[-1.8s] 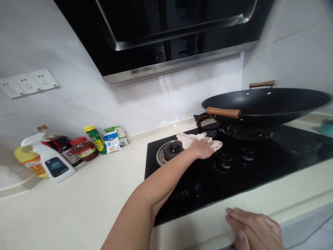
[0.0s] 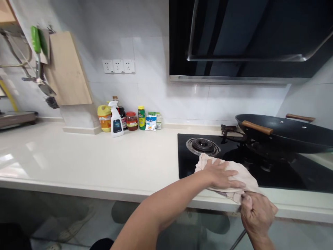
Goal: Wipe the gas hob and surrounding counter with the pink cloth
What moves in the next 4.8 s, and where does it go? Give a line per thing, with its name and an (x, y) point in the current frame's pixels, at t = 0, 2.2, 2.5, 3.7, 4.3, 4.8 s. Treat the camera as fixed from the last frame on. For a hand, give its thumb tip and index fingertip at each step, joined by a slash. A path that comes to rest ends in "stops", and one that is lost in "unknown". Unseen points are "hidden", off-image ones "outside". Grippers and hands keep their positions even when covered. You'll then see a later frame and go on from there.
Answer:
pink cloth: (228, 178) hidden (219, 183) (289, 189) (154, 188) (232, 198)
left hand: (249, 189)/(239, 172) (175, 160)/(176, 159) (175, 160)/(176, 159) (144, 173)/(145, 169) (141, 166)/(144, 166) (142, 168)/(145, 168)

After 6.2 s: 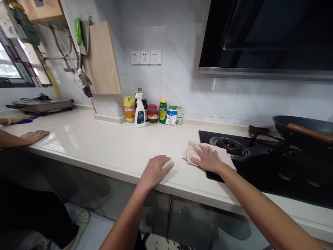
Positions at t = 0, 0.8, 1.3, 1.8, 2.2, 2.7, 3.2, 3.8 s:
pink cloth: (208, 156) (196, 148) (167, 138) (156, 160) (176, 173) (172, 148) (186, 138) (183, 178)
left hand: (172, 164)/(170, 159) (171, 166)/(170, 160) (171, 166)/(168, 155) (176, 171)/(169, 154) (161, 159)/(161, 152) (156, 158)/(157, 153) (155, 158)/(156, 156) (157, 159)/(156, 156)
right hand: (191, 158)/(194, 148) (188, 151)/(188, 143) (157, 140)/(162, 134) (149, 180)/(143, 161) (168, 187)/(163, 170) (167, 151)/(167, 145) (180, 138)/(183, 134) (182, 183)/(179, 176)

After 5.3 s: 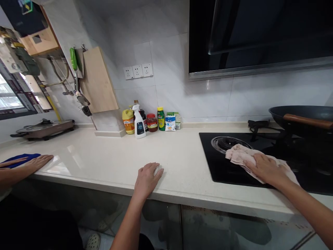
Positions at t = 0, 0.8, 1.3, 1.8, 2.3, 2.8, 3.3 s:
pink cloth: hidden (239, 187) (221, 188) (204, 188) (187, 188) (294, 191) hidden

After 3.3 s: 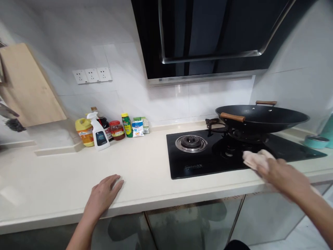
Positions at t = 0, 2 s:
left hand: (121, 181)/(120, 178) (243, 196)/(238, 176)

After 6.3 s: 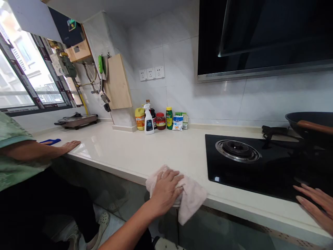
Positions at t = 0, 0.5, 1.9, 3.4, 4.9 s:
pink cloth: (178, 191) (203, 183) (247, 192) (233, 186) (220, 154)
left hand: (180, 187)/(183, 176) (212, 166)/(210, 164) (266, 184)/(258, 169) (249, 185)/(242, 169) (229, 147)/(221, 142)

